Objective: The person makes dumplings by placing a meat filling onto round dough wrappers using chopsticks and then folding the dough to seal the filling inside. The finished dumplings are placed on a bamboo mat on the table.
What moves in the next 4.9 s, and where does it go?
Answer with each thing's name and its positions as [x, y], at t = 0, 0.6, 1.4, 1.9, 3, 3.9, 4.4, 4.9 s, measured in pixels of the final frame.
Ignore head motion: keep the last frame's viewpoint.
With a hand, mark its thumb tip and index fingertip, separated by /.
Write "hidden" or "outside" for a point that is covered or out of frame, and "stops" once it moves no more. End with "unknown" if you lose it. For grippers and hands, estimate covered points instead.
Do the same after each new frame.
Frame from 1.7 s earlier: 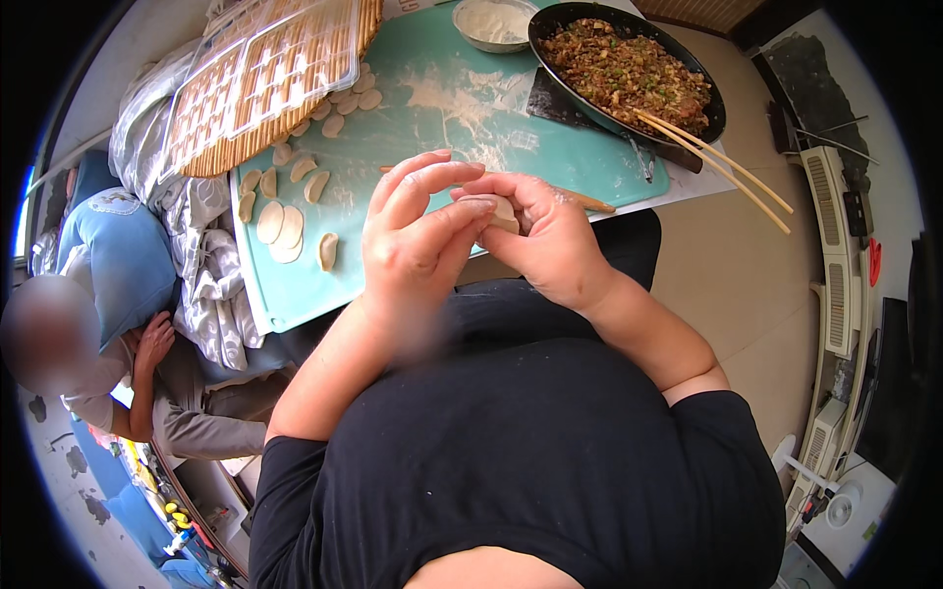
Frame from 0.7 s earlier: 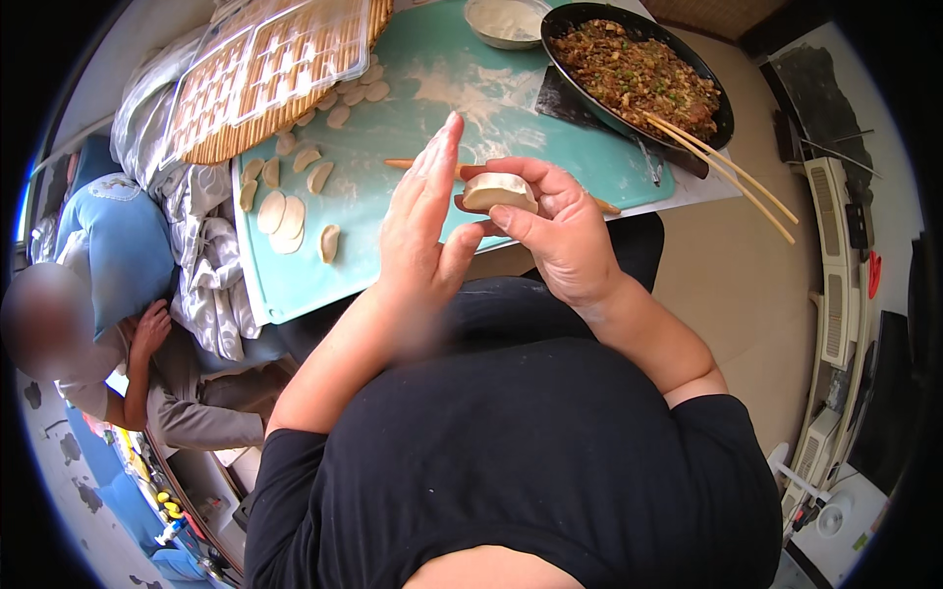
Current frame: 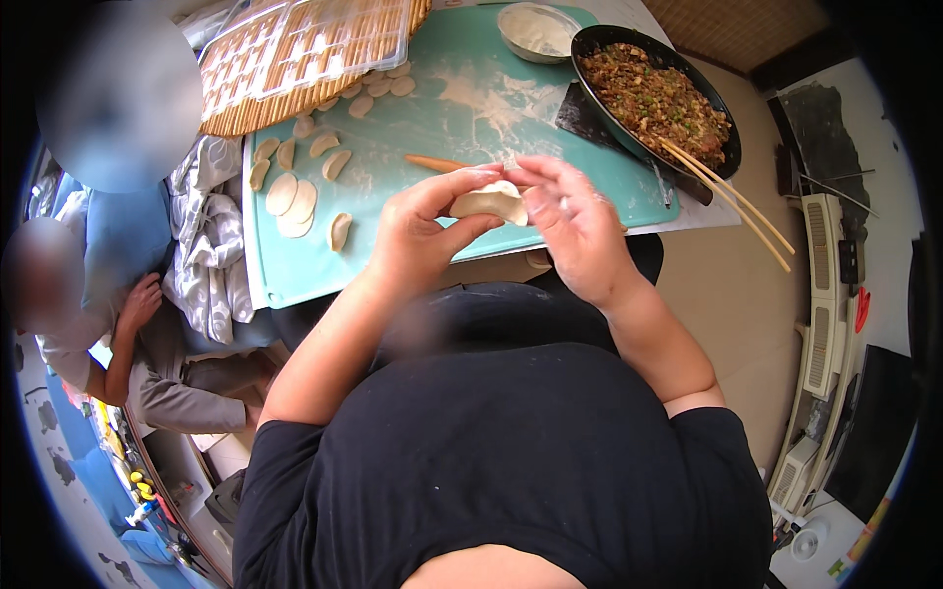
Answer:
folded dumpling: [491, 205] [475, 213] [252, 215] [270, 217] stops
round dough wrapper: [281, 193] [281, 193] [281, 193] [281, 193] [345, 159] [552, 167] [538, 158] [540, 126]
pair of wooden chopsticks: [728, 197] [728, 197] [728, 197] [721, 192] [731, 193] [744, 127] [698, 103] [691, 104]
left hand: [494, 225]/[493, 174] [492, 229]/[485, 185] [265, 215]/[250, 211] [280, 219]/[265, 218] [316, 162]/[325, 151] [534, 149]/[554, 150] [520, 136]/[543, 140] [524, 106]/[543, 109]
right hand: [530, 192]/[517, 178] [507, 222]/[533, 220] [619, 153]/[615, 138] [697, 128]/[692, 117] [699, 147]/[704, 151] [738, 115]/[721, 107] [684, 88]/[668, 89] [695, 96]/[677, 97]

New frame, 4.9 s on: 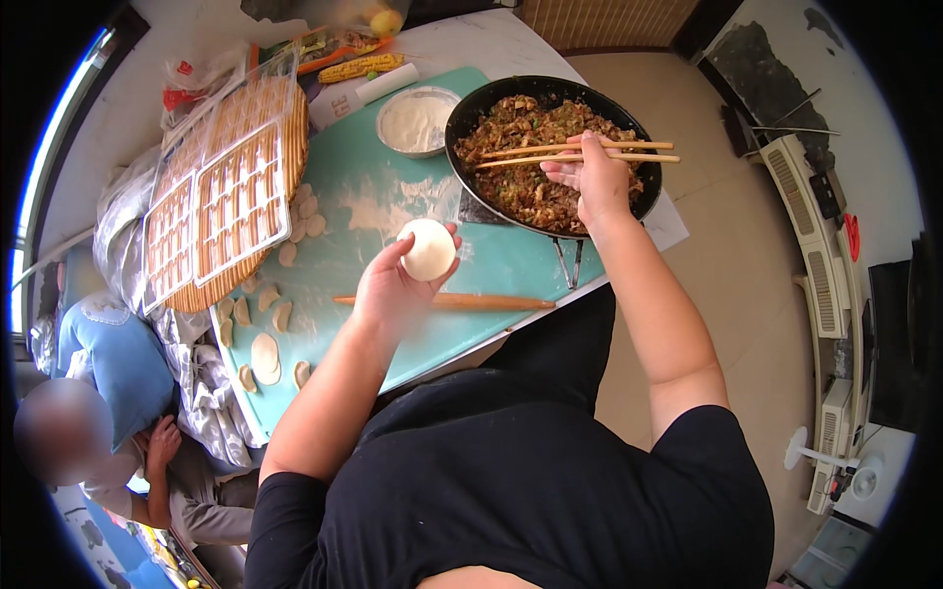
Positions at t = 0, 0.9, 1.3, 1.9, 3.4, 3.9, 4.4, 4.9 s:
round dough wrapper: [427, 249] [471, 166] [475, 196] [487, 244] [479, 307] [464, 291] [448, 287] [433, 285]
pair of wooden chopsticks: [579, 152] [606, 176] [624, 240] [609, 194] [590, 218] [567, 214] [568, 208] [565, 224]
left hand: [408, 233]/[432, 222] [437, 147]/[470, 133] [458, 182]/[478, 172] [440, 210]/[500, 210] [432, 250]/[509, 274] [410, 249]/[483, 254] [392, 253]/[466, 247] [376, 255]/[448, 247]
right hand: [587, 133]/[569, 142] [644, 166]/[625, 166] [596, 209]/[594, 202] [670, 143]/[644, 159] [651, 130]/[629, 155] [632, 141]/[610, 164] [637, 150]/[615, 170] [633, 159]/[608, 179]

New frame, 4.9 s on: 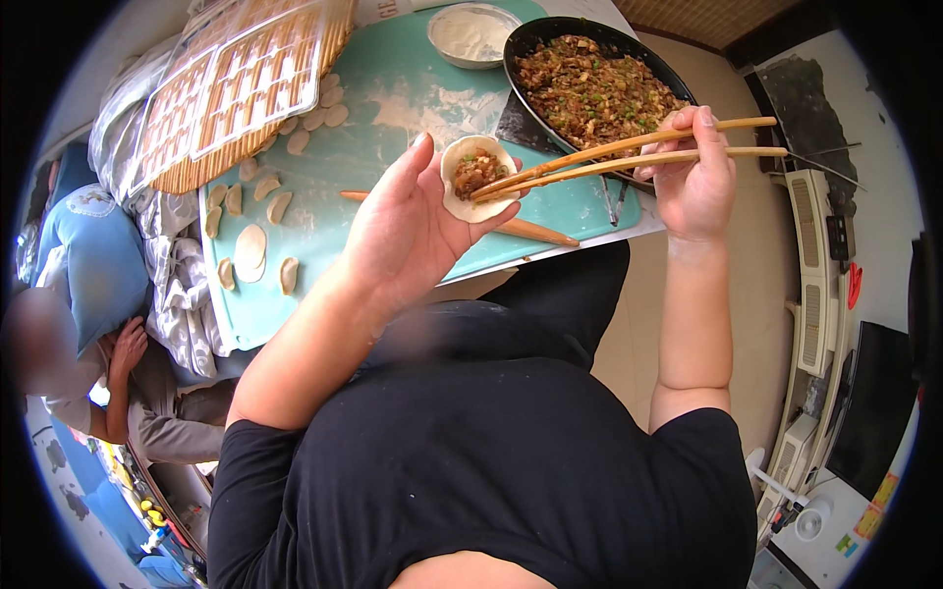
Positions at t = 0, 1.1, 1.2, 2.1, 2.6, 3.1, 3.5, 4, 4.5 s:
round dough wrapper: [477, 178] [458, 217] [460, 226] [418, 280] [411, 289] [419, 260] [416, 265] [413, 265] [418, 276]
pair of wooden chopsticks: [631, 153] [664, 197] stops
left hand: [422, 130]/[501, 144] [431, 185]/[478, 186] [438, 195]/[480, 195] [449, 301]/[447, 231] [443, 302]/[430, 207] [430, 291]/[420, 230] [425, 288]/[413, 229] [427, 285]/[415, 232] [435, 300]/[426, 237]
right hand: [710, 115]/[683, 124] [566, 246]/[581, 242] [522, 273]/[532, 249] [445, 275]/[447, 268] [440, 283]/[430, 271] [473, 258]/[458, 243] [444, 287]/[461, 274] [444, 285]/[456, 275] [457, 277]/[451, 267]

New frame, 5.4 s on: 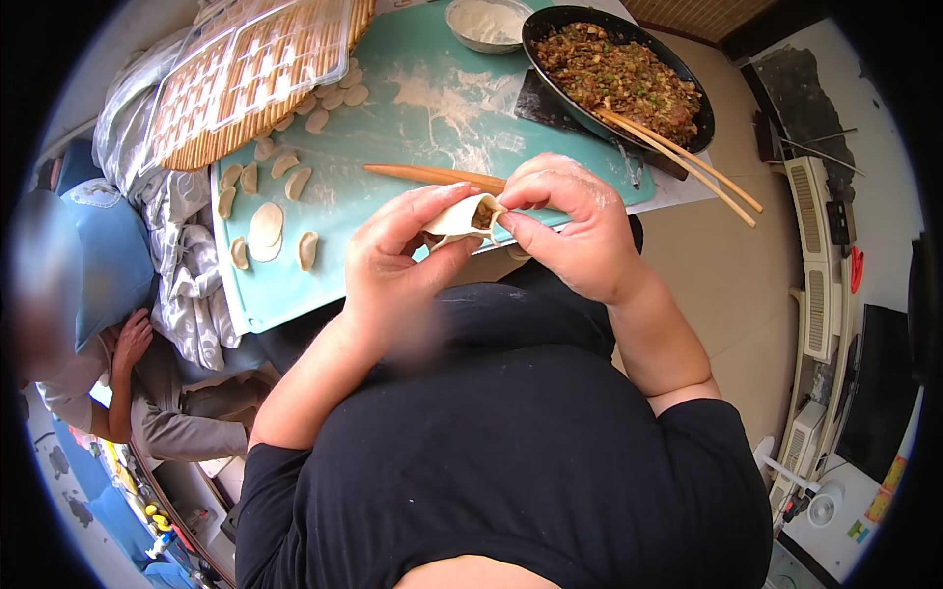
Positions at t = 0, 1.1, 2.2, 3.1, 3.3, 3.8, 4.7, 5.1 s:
round dough wrapper: [466, 219] [460, 214] [462, 228] [464, 217] [475, 189] [480, 193] [466, 204] [472, 199]
left hand: [471, 245]/[467, 185] [470, 239]/[460, 180] [476, 246]/[468, 198] [467, 237]/[456, 182] [458, 213]/[439, 173] [455, 211]/[440, 192] [433, 201]/[434, 181] [454, 219]/[448, 192]
right hand: [508, 223]/[505, 206] [480, 231]/[490, 184] [483, 232]/[477, 204] [482, 233]/[459, 173] [485, 215]/[469, 163] [480, 216]/[476, 171] [471, 222]/[469, 184] [467, 215]/[470, 180]

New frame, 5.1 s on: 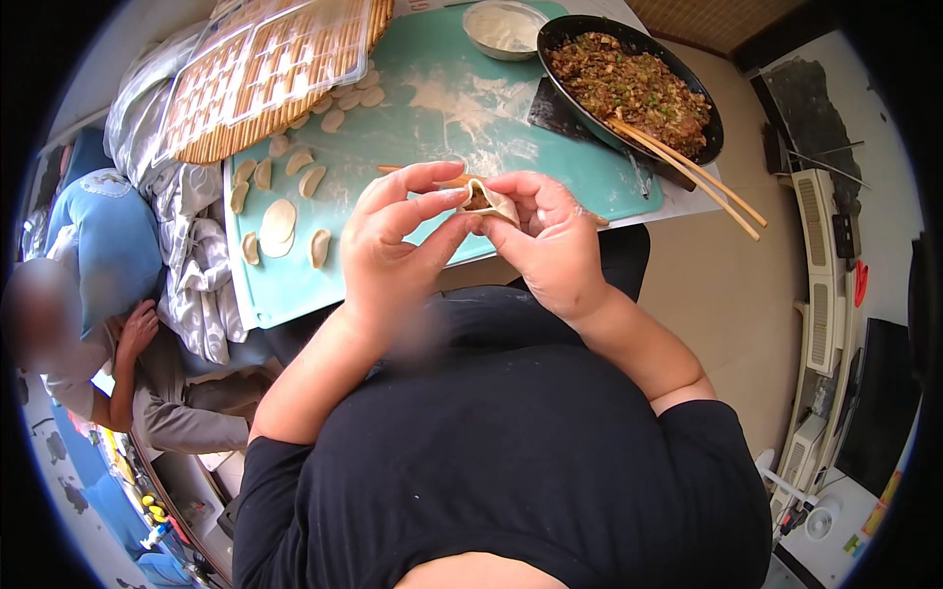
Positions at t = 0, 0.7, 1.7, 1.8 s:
round dough wrapper: [488, 203] [492, 213] [493, 241] [493, 240]
left hand: [469, 222]/[465, 196] [470, 220]/[470, 188] [470, 227]/[476, 214] [468, 226]/[474, 215]
right hand: [482, 219]/[486, 185] [488, 228]/[484, 188] [518, 209]/[472, 207] [533, 193]/[475, 201]

